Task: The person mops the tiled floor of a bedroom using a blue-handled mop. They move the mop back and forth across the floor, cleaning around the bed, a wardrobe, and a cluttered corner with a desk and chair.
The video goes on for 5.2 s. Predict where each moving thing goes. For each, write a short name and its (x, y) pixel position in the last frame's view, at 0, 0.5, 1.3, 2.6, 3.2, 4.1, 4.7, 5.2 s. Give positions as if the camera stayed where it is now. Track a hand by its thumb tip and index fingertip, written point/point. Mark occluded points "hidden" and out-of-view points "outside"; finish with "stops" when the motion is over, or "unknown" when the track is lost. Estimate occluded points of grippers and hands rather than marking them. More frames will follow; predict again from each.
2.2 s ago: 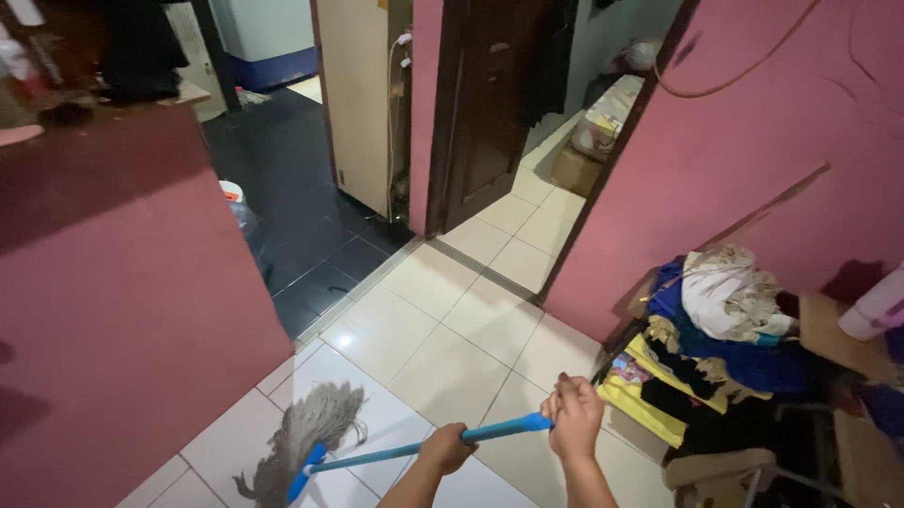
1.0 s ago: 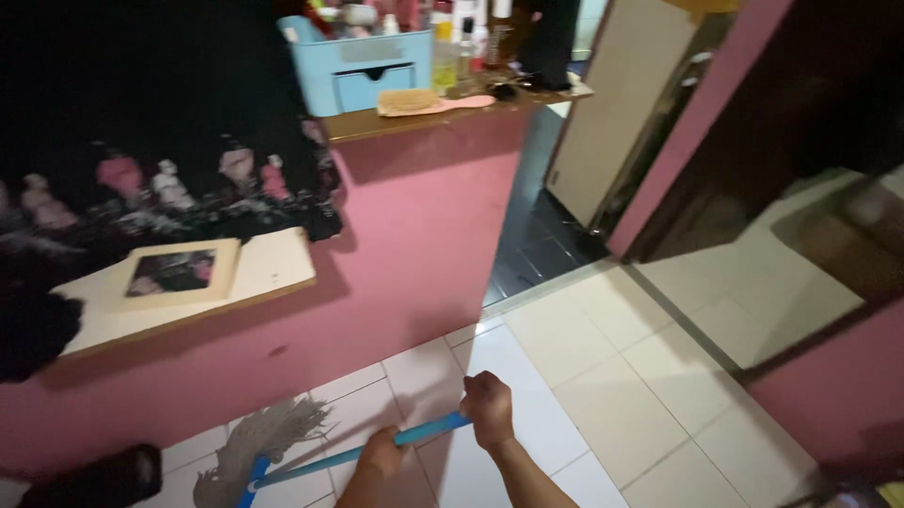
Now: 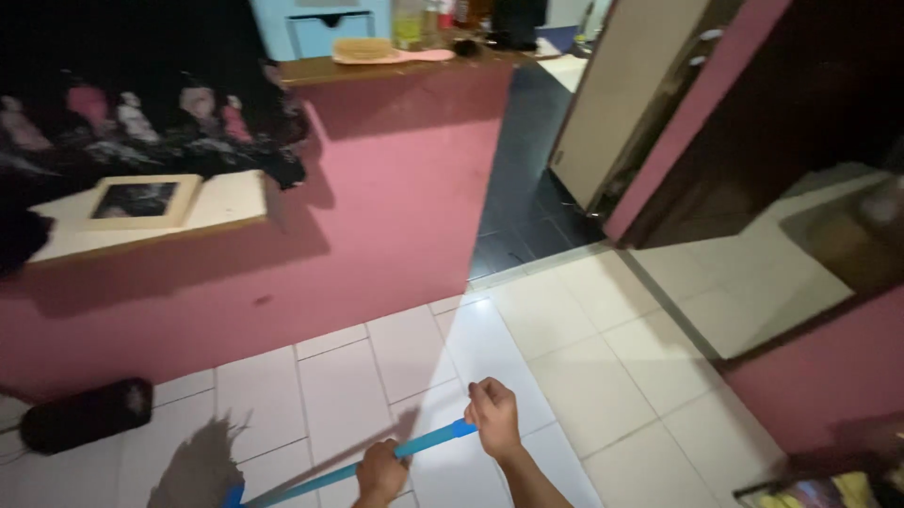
blue-handled string mop: (314, 485) (479, 472) outside outside outside outside outside outside
left hand: (410, 454)/(401, 453) (559, 469)/(548, 450) outside outside outside outside outside outside
right hand: (472, 386)/(477, 406) (679, 428)/(684, 458) outside outside outside unknown

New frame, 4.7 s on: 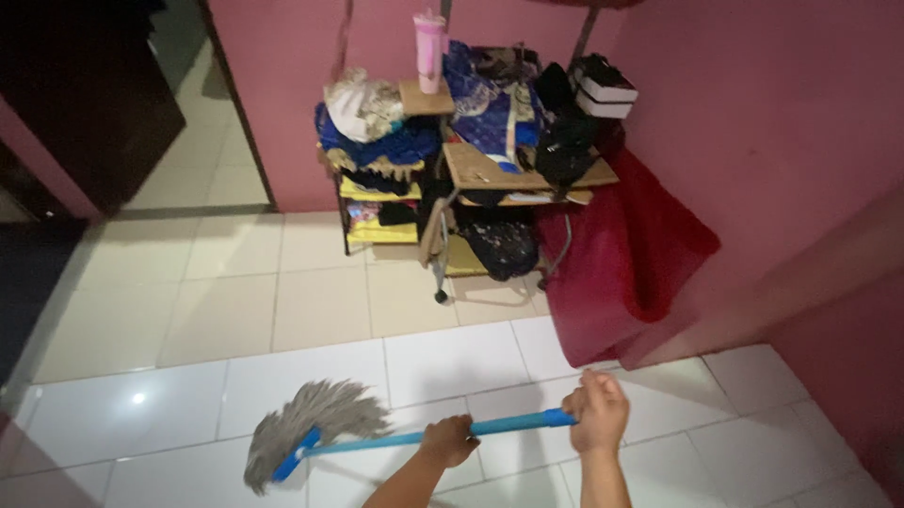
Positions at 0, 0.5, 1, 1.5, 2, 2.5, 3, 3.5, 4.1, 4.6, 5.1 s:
blue-handled string mop: (393, 440) (219, 487) outside (282, 450) (474, 362) (589, 344) (529, 385) (389, 408) (209, 458) outside outside
left hand: (479, 440)/(469, 437) (322, 461)/(316, 457) (236, 484)/(225, 485) (365, 423)/(353, 417) (521, 376)/(516, 361) (619, 393)/(623, 391) (602, 410)/(584, 411) (476, 410)/(463, 408) (309, 436)/(302, 434) (257, 491)/(251, 495) (412, 486)/(405, 480)
right hand: (586, 371)/(588, 388) (378, 398)/(384, 417) (242, 442)/(253, 458) (412, 367)/(418, 384) (609, 327)/(608, 344) (702, 371)/(703, 391) (744, 349)/(744, 367) (587, 338)/(588, 353) (360, 367)/(365, 381) (280, 435)/(294, 450) (481, 454)/(488, 471)

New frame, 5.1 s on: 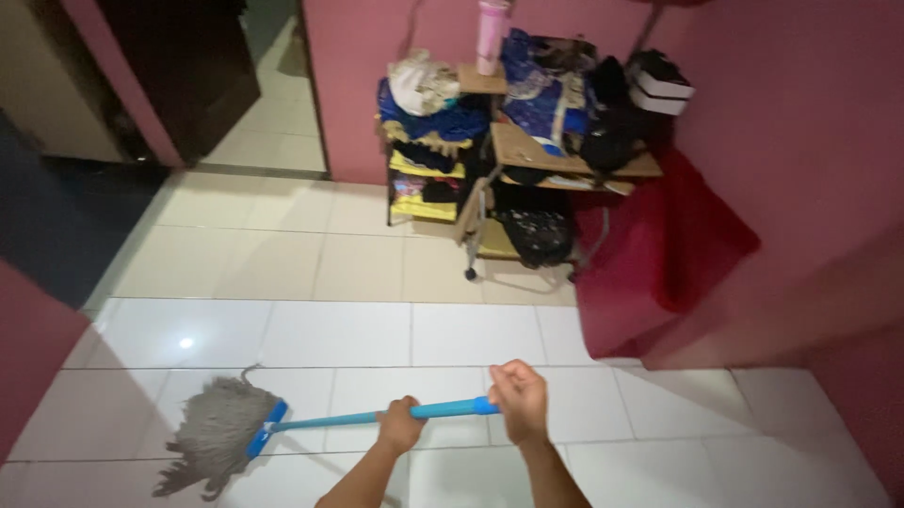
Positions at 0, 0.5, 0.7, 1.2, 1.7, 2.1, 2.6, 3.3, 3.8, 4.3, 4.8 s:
blue-handled string mop: (339, 421) (511, 446) (531, 458) (391, 462) (186, 476) outside outside outside outside outside outside
left hand: (426, 414)/(420, 409) (587, 465)/(581, 455) (617, 493)/(602, 487) (483, 481)/(479, 463) (291, 468)/(290, 467) outside outside outside outside outside outside
right hand: (492, 367)/(496, 383) (719, 445)/(714, 465) (770, 474)/(769, 497) (626, 445)/(625, 463) (341, 447)/(344, 462) (195, 483)/(207, 498) (229, 489)/(242, 506) outside outside outside outside

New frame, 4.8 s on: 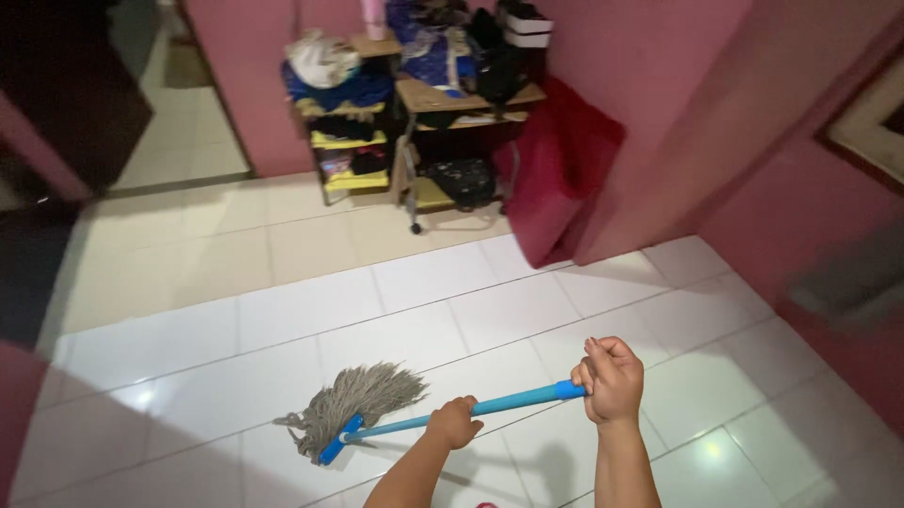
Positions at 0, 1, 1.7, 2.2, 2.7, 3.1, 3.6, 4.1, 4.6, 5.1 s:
blue-handled string mop: (410, 423) outside outside (492, 445) (561, 377) (540, 343) (434, 338) (322, 394) (354, 406) (438, 317)
left hand: (481, 423)/(474, 415) outside (354, 496)/(339, 484) (523, 444)/(514, 429) (570, 410)/(574, 392) (570, 387)/(569, 382) (475, 369)/(474, 364) (366, 403)/(364, 404) (392, 394)/(378, 394) (469, 332)/(461, 320)
right hand: (589, 339)/(593, 359) (275, 475)/(289, 482) (420, 438)/(431, 452) (665, 402)/(674, 425) (705, 401)/(703, 419) (698, 351)/(688, 366) (589, 311)/(590, 323) (440, 315)/(448, 327) (445, 294)/(454, 306) (549, 256)/(548, 269)

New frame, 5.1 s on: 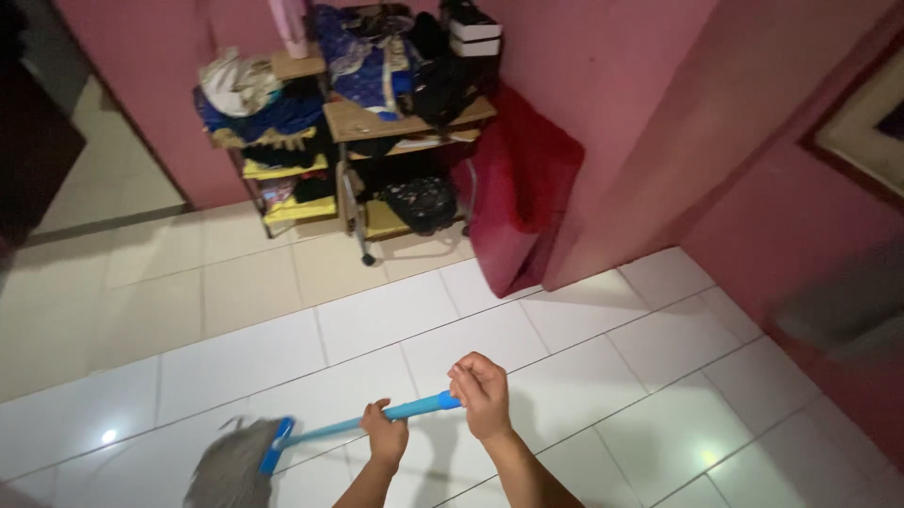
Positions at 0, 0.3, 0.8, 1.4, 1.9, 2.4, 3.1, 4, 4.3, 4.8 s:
blue-handled string mop: (336, 429) (435, 361) (488, 365) (386, 362) (260, 372) (149, 452) (233, 440) (325, 346) (402, 296) (454, 298)
left hand: (397, 418)/(390, 401) (480, 380)/(475, 360) (549, 385)/(541, 375) (451, 385)/(453, 373) (338, 385)/(336, 371) (250, 424)/(249, 417) (251, 457)/(239, 461) (397, 333)/(380, 327) (466, 309)/(454, 295) (518, 313)/(507, 314)
right hand: (456, 367)/(456, 384) (544, 356)/(546, 376) (646, 339)/(639, 356) (544, 346)/(546, 357) (381, 321)/(386, 337) (268, 330)/(278, 344) (252, 343)/(266, 355) (418, 259)/(423, 273) (504, 243)/(499, 263) (562, 237)/(564, 255)

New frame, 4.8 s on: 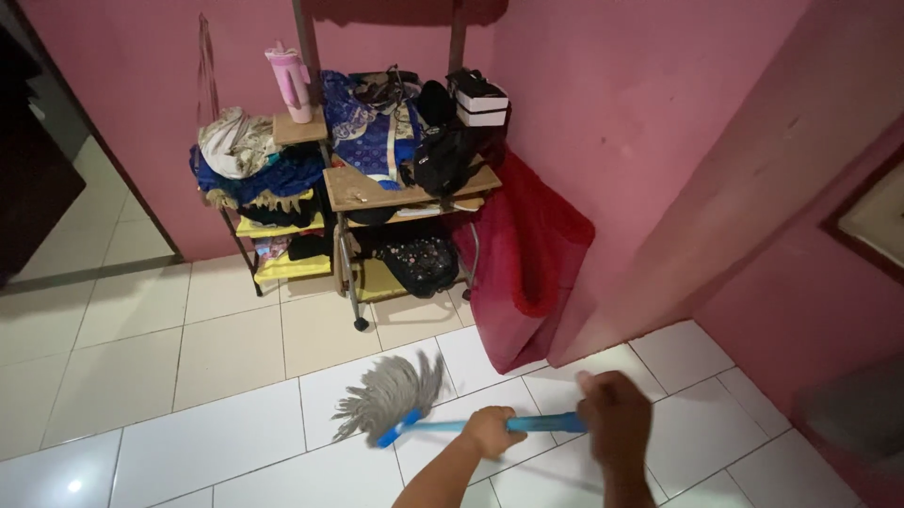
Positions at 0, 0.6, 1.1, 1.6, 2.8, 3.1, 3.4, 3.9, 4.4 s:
blue-handled string mop: (449, 426) (348, 465) outside outside outside outside outside outside outside
left hand: (524, 436)/(511, 433) (440, 477)/(434, 465) (300, 489)/(297, 485) outside outside outside/(430, 505) outside outside outside
right hand: (582, 377)/(585, 399) (522, 431)/(522, 449) (338, 442)/(340, 459) (190, 470)/(203, 487) (382, 495)/outside outside outside outside outside

